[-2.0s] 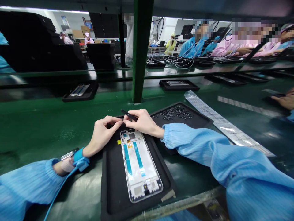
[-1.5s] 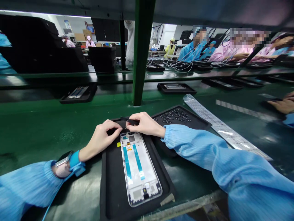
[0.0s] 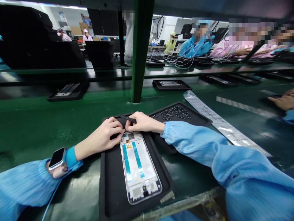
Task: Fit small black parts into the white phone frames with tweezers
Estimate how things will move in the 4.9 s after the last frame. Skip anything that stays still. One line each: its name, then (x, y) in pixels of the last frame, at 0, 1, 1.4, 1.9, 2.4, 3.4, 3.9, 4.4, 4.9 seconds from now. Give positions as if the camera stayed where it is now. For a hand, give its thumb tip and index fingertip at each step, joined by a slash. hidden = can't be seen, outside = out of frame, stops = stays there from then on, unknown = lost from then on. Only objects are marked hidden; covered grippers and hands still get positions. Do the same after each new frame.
black tweezers: (129, 119) (134, 114) (134, 115) (134, 116) (132, 117) (141, 115) stops
right hand: (129, 129)/(128, 131) (123, 125)/(129, 121) (124, 125)/(130, 123) (123, 125)/(129, 122) (122, 127)/(127, 127) (130, 122)/(137, 120) stops

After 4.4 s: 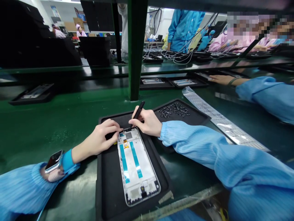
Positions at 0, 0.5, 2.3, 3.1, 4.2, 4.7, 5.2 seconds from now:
black tweezers: (137, 114) (138, 113) (143, 107) (139, 110) (138, 110) (171, 73) (163, 107)
black tray with white phone frame: (134, 166) (134, 166) hidden (95, 85) (93, 84) stops
black tray with white phone frame: (154, 83) (154, 83) (154, 83) (154, 83) (101, 94) (102, 124) (115, 140)
right hand: (127, 121)/(134, 121) (127, 121)/(134, 120) (130, 112)/(138, 113) (129, 115)/(134, 116) (128, 115)/(133, 116) (155, 80)/(160, 90) (162, 111)/(160, 111)

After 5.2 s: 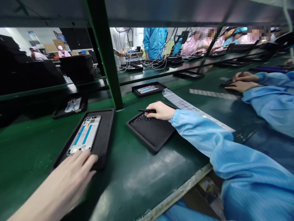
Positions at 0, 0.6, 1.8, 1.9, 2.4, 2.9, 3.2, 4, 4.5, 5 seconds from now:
black tweezers: (148, 111) (148, 114) (107, 126) (107, 125) (106, 130) (106, 133) (106, 134) (103, 144) (106, 127) (106, 127)
black tray with white phone frame: (100, 152) (117, 167) (123, 172) stops
right hand: (148, 115)/(147, 115) (147, 119)/(145, 119) (99, 134)/(99, 132) (99, 132)/(100, 131) (103, 134)/(104, 135) (107, 138)/(107, 138) (107, 139)/(107, 139) (106, 143)/(106, 140) (107, 137)/(106, 139) (107, 138)/(106, 139)

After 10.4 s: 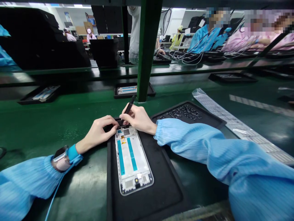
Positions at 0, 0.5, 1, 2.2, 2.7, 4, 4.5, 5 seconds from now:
black tweezers: (128, 109) (128, 109) (127, 110) (125, 114) (126, 113) (118, 117) (127, 109) (124, 112)
black tray with white phone frame: (134, 90) (134, 90) (134, 90) (134, 90) (134, 90) (134, 90) (134, 90) (117, 97)
left hand: (117, 126)/(118, 127) (120, 127)/(121, 128) (117, 129)/(118, 130) (118, 129)/(119, 129) (115, 133)/(120, 131) (116, 125)/(116, 123) (114, 124)/(114, 125) unknown
right hand: (119, 117)/(123, 118) (120, 115)/(124, 116) (120, 117)/(123, 118) (118, 121)/(122, 121) (118, 120)/(121, 120) (122, 127)/(121, 127) (117, 112)/(120, 116) (118, 121)/(120, 119)

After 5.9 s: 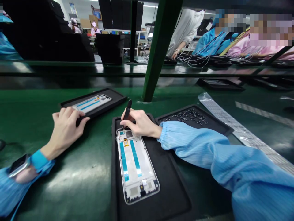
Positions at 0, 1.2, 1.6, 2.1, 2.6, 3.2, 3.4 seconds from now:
black tweezers: (127, 114) (129, 110) (128, 112) (130, 111) (129, 111) (144, 142) hidden
black tray with white phone frame: (93, 104) (88, 121) (83, 126) (79, 137) (79, 138) (78, 139) (57, 147)
left hand: (88, 115)/(84, 114) (104, 140)/(104, 132) (104, 144)/(108, 136) (110, 145)/(107, 148) (110, 144)/(106, 151) (107, 142)/(106, 147) (96, 143)/(95, 145)
right hand: (121, 122)/(123, 121) (122, 119)/(125, 118) (122, 120)/(125, 119) (123, 119)/(127, 119) (123, 119)/(126, 119) (145, 148)/(151, 152) (167, 211)/(166, 209)

